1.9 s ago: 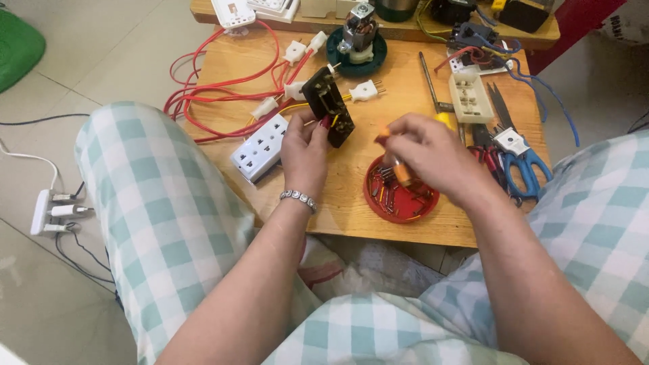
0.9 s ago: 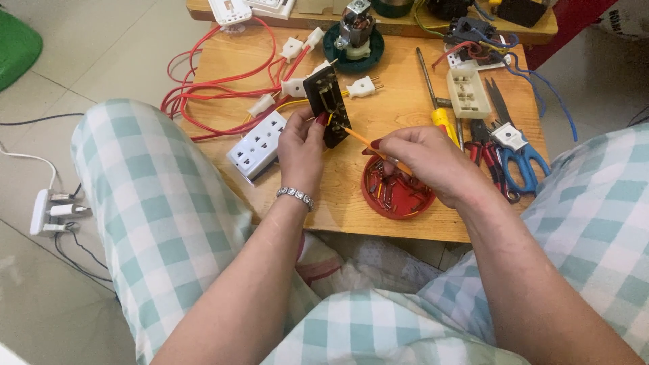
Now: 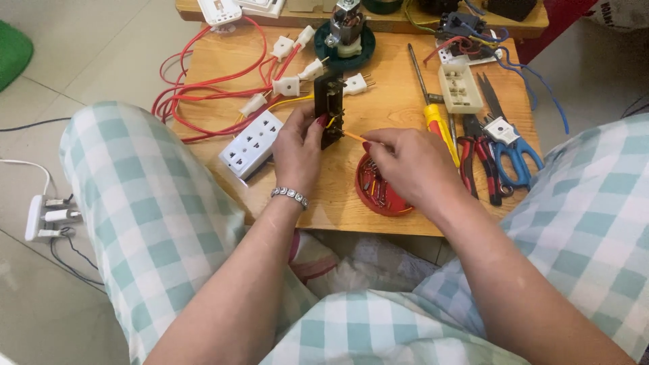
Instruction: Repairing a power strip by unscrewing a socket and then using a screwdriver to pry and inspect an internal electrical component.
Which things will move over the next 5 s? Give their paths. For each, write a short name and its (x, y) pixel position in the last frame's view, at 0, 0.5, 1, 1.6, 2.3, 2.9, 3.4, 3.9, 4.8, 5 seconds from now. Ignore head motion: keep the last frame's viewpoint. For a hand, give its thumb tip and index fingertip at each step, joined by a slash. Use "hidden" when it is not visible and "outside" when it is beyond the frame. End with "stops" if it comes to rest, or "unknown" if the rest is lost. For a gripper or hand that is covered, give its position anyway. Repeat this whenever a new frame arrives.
black socket block: (329, 108) (325, 106) (327, 108) (325, 109) (327, 112) (340, 119) (341, 119) (341, 121) stops
small orange screwdriver: (363, 140) (374, 139) (367, 137) (367, 139) (407, 128) (400, 131) (392, 134) hidden hidden hidden
yellow wire: (331, 122) (328, 121) (330, 122) (329, 123) (329, 123) (346, 130) (348, 132) (347, 133) (349, 137) (351, 137)
left hand: (318, 121)/(323, 106) (316, 119)/(319, 106) (317, 123)/(320, 108) (317, 124)/(319, 109) (320, 124)/(318, 112) (335, 131)/(335, 119) (335, 131)/(335, 120) (335, 128)/(336, 118) (338, 133)/(337, 122) (338, 133)/(337, 123)
right hand: (375, 151)/(363, 143) (382, 153)/(371, 138) (376, 149)/(373, 143) (386, 150)/(371, 141) (415, 144)/(412, 125) (362, 128)/(359, 112) (363, 132)/(364, 127) (363, 135)/(365, 134) (364, 141)/(364, 137) (369, 138)/(364, 133)

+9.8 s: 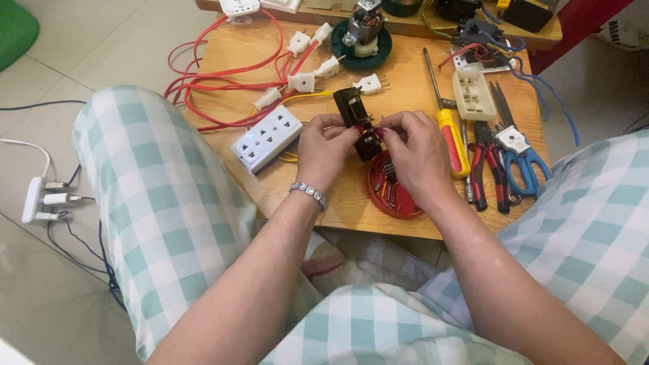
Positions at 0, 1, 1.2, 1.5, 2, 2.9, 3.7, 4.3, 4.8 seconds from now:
black socket block: (357, 124) (352, 120) (354, 119) (357, 114) (357, 116) (358, 111) (372, 111) (377, 107) (377, 108)
yellow wire: (365, 132) hidden hidden hidden hidden (362, 117) (368, 122) (369, 117) (370, 118)
left hand: (357, 134)/(344, 123) (355, 133)/(342, 122) (356, 132)/(343, 121) (361, 135)/(347, 122) (361, 136)/(347, 124) (354, 117)/(342, 108) (364, 124)/(352, 110) (344, 111)/(341, 97) (364, 123)/(362, 106)
right hand: (385, 134)/(382, 130) (379, 138)/(378, 133) (380, 139)/(379, 133) (382, 139)/(380, 135) (377, 142)/(377, 138) (395, 99)/(385, 122) (396, 115)/(395, 126) (400, 110)/(397, 121) (400, 110)/(398, 121)

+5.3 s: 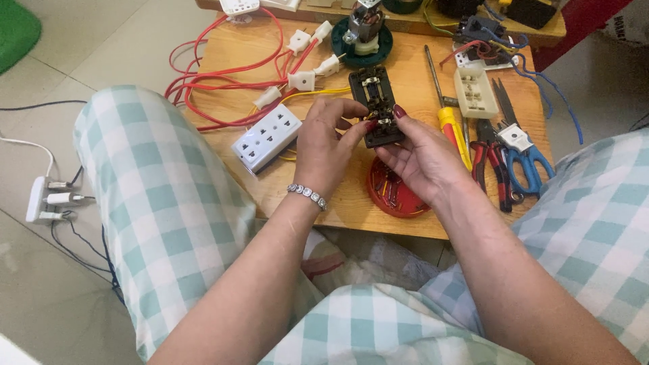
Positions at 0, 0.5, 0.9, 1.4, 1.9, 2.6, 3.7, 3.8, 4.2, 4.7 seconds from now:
left hand: (366, 123)/(365, 110) (366, 123)/(365, 111) (366, 121)/(365, 111) (364, 120)/(365, 113) (361, 118)/(363, 113) (364, 120)/(361, 108) (353, 116)/(360, 113) stops

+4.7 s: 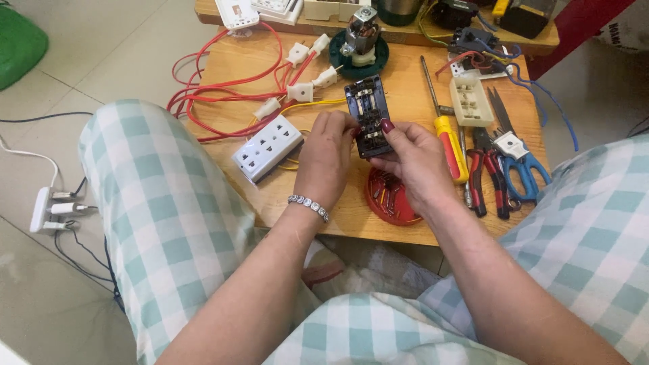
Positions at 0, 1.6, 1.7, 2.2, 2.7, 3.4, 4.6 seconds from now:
left hand: (350, 129)/(353, 127) (347, 130)/(351, 127) (349, 129)/(352, 124) (351, 123)/(354, 119) (350, 125)/(355, 124) (347, 131)/(350, 128) (353, 123)/(340, 108)

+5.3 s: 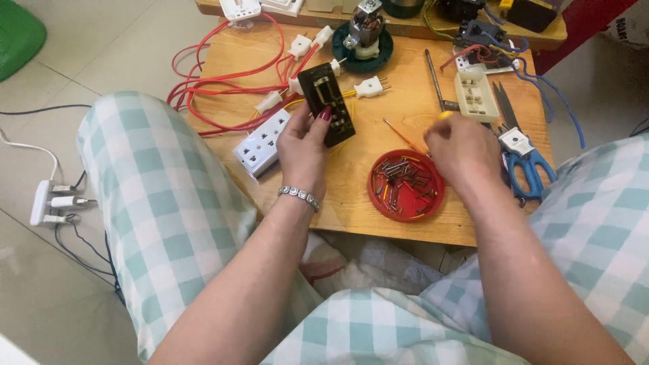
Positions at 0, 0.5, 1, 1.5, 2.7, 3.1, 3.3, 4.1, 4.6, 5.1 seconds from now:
small orange screwdriver: (405, 139) (408, 139) (412, 118) (381, 134) (376, 129) (378, 131) (380, 133) (379, 133) (383, 133) (386, 132)
yellow wire: (338, 145) (346, 137) (355, 105) (351, 120) (353, 121) (353, 122) (353, 121) (352, 117) (354, 114) (354, 111)
left hand: (329, 111)/(313, 97) (328, 112)/(309, 94) (340, 117)/(325, 94) (327, 116)/(312, 94) (325, 115)/(308, 91) (324, 115)/(308, 92) (325, 115)/(311, 93) (327, 119)/(315, 90) (331, 119)/(320, 90) (333, 118)/(322, 90)
right hand: (429, 137)/(430, 136) (431, 153)/(429, 149) (431, 138)/(429, 127) (396, 147)/(385, 138) (389, 145)/(384, 134) (390, 146)/(387, 136) (389, 147)/(385, 137) (394, 138)/(393, 140) (404, 139)/(400, 150) (407, 134)/(402, 147)

